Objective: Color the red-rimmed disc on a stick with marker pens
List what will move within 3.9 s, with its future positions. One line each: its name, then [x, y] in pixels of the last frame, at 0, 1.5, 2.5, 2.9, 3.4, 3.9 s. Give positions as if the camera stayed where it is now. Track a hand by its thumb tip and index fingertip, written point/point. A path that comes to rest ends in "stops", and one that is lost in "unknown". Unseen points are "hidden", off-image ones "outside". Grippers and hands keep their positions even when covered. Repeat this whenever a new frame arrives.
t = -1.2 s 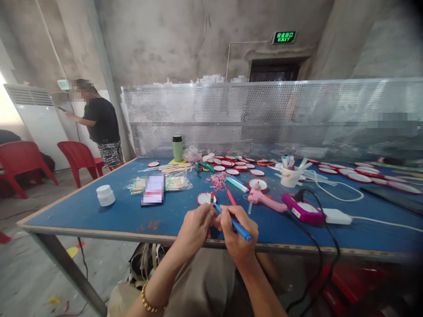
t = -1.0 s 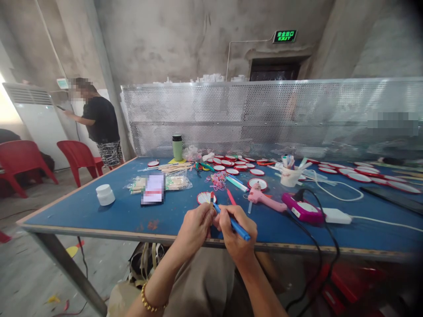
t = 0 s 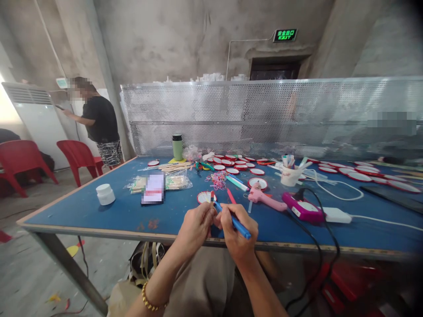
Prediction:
blue marker: [233, 221] [231, 220] [278, 189] hidden hidden hidden
red marker: [231, 196] [231, 196] [231, 196] [231, 196] [226, 204] [243, 199]
right hand: [224, 209]/[220, 214] [222, 209]/[218, 211] [262, 190]/[260, 179] [238, 196]/[239, 199] [231, 199]/[232, 205] [242, 194]/[239, 198]

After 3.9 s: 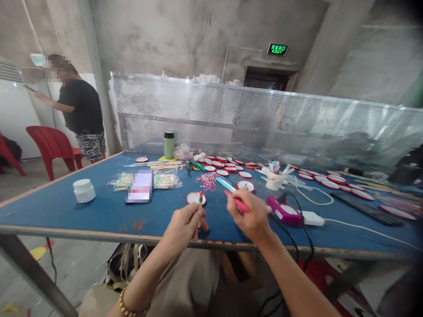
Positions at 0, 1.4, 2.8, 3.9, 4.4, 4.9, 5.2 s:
red marker: [237, 203] [221, 216] [220, 215] [222, 204] [226, 201] stops
mint green marker: [225, 185] [225, 185] [225, 185] [225, 185] [225, 185] [222, 184] [225, 170]
right hand: [232, 196]/[229, 200] [214, 207]/[208, 206] [214, 206]/[210, 206] [226, 198]/[221, 200] [236, 173]/[233, 173] [220, 185]/[221, 180] [223, 179]/[225, 179]

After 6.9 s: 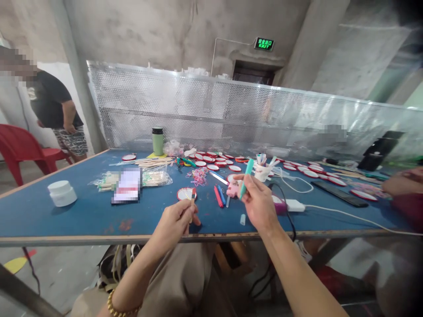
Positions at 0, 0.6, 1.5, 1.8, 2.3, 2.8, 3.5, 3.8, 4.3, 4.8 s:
mint green marker: [246, 179] [222, 208] [213, 216] [231, 214] [245, 216] stops
white marker: [219, 178] [219, 178] [219, 178] [219, 178] [219, 178] [220, 166] [221, 154] [216, 144] [220, 154] [217, 159]
right hand: [244, 175]/[234, 180] [210, 197]/[206, 196] [200, 207]/[196, 206] [221, 205]/[213, 199] [252, 207]/[235, 203] unknown

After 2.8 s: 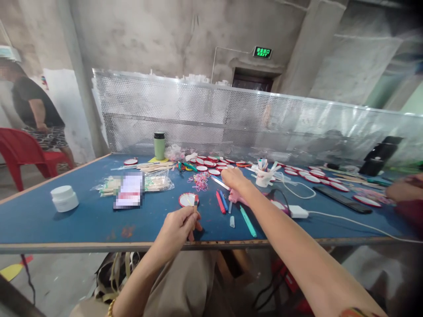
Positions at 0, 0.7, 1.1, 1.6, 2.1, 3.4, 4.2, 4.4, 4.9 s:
white marker: [221, 171] [222, 160] [218, 150] [222, 159] [219, 164] hidden hidden hidden hidden
white marker with pink end: hidden hidden hidden hidden hidden hidden [174, 160] [193, 155] [242, 207]

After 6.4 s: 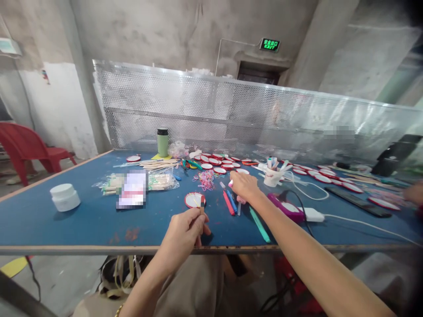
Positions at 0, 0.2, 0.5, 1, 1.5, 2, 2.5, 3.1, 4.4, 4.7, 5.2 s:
white marker with pink end: [233, 183] [237, 179] [245, 212] [236, 224] [230, 227] [229, 227] [229, 227] [230, 226] [229, 227] [229, 228] [232, 228]
left hand: [206, 216]/[208, 225] [205, 214]/[209, 224] [207, 213]/[209, 223] [207, 214]/[208, 229] [205, 216]/[205, 232] [205, 216]/[204, 232] [205, 216]/[204, 233] [206, 216]/[205, 232] [206, 216]/[204, 233] [206, 216]/[205, 232] [206, 216]/[207, 229]
right hand: [233, 181]/[232, 179] [231, 179]/[226, 175] [227, 202]/[217, 198] [217, 211]/[215, 211] [214, 215]/[211, 215] [214, 215]/[211, 215] [213, 214]/[211, 214] [214, 214]/[211, 215] [212, 215]/[210, 215] [213, 214]/[211, 215] [216, 215]/[213, 216]

